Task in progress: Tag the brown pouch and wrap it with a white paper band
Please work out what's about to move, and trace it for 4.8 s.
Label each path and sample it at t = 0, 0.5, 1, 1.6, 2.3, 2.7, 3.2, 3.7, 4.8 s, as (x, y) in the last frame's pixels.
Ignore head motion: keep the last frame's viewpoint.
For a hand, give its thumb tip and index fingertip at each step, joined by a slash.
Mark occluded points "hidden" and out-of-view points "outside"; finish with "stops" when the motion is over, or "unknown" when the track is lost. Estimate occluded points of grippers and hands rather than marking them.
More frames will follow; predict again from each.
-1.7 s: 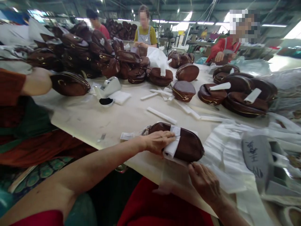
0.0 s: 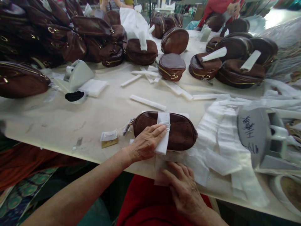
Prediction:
white paper band: (163, 133) (161, 143) (162, 138) (162, 140) (162, 131) (162, 129) (162, 133) (163, 134) (162, 127)
left hand: (157, 144)/(167, 131) (157, 143)/(167, 131) (153, 147)/(167, 131) (158, 152)/(168, 133) (157, 148)/(166, 139) (163, 158)/(167, 135) (156, 157)/(166, 136) (155, 152)/(164, 137) (164, 160)/(167, 139)
right hand: (175, 182)/(163, 171) (162, 186)/(153, 178) (167, 166)/(159, 163) (165, 186)/(154, 178) (165, 128)/(161, 132) (164, 127)/(161, 130) (176, 127)/(167, 119) (166, 116)/(162, 118) (168, 135)/(161, 136)

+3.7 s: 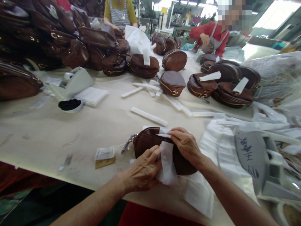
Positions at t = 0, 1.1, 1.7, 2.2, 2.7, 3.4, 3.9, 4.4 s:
white paper band: (166, 155) (166, 148) (168, 155) (170, 151) (169, 146) (167, 154) (167, 157) (168, 158)
left hand: (157, 175)/(168, 159) (168, 187)/(171, 162) (161, 188)/(165, 167) (165, 186)/(171, 173) (170, 176)/(173, 163) (167, 178)/(171, 163) (165, 178)/(170, 164) (167, 172)/(172, 163)
right hand: (170, 135)/(165, 136) (174, 159)/(167, 160) (175, 165)/(166, 162) (181, 178)/(169, 167) (172, 177)/(168, 167) (181, 218)/(166, 200) (168, 217)/(157, 208) (166, 224)/outside

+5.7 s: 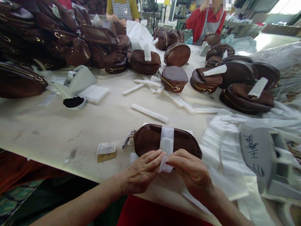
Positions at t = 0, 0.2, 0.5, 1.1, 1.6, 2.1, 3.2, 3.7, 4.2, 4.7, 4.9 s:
white paper band: (166, 149) (166, 148) (166, 148) (166, 145) (167, 142) (168, 137) (167, 144) (169, 144) (165, 144) stops
left hand: (153, 173)/(166, 164) (161, 176)/(167, 166) (163, 163)/(166, 163) (160, 160)/(164, 162) (163, 161)/(169, 154) (165, 167)/(172, 157) (159, 165)/(171, 156) (164, 168)/(173, 157) stops
right hand: (173, 164)/(164, 166) (172, 160)/(164, 162) (168, 146)/(165, 149) (167, 143)/(164, 148) (165, 142)/(164, 147) (166, 140)/(166, 144) outside outside (228, 204)/(239, 219) (167, 139)/(169, 139) (165, 140)/(168, 138)

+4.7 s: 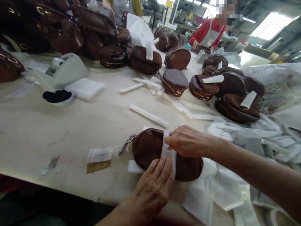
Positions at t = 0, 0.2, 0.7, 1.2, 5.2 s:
brown oval pouch with tag: (167, 154) (168, 156) (164, 152) (156, 143) (232, 85)
white paper band: (168, 152) (169, 153) (167, 150) (162, 145) hidden
left hand: (169, 180)/(175, 166) (168, 181)/(175, 167) (168, 178)/(175, 166) (167, 186)/(171, 182) unknown
right hand: (170, 146)/(171, 147) (168, 148)/(170, 145) (177, 146)/(169, 146) (174, 175)/(161, 171) unknown

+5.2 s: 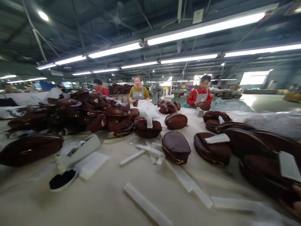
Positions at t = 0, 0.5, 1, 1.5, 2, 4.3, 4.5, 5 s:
white foam strip: (289, 166) hidden hidden hidden hidden (224, 189) hidden hidden

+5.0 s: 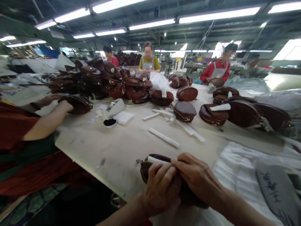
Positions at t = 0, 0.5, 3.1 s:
white foam strip: (159, 161) (167, 164) (155, 162)
left hand: (179, 188)/(182, 178) (179, 183)/(180, 174) (178, 183)/(178, 170)
right hand: (176, 167)/(174, 174) (193, 171)/(186, 172) (190, 182)/(184, 176)

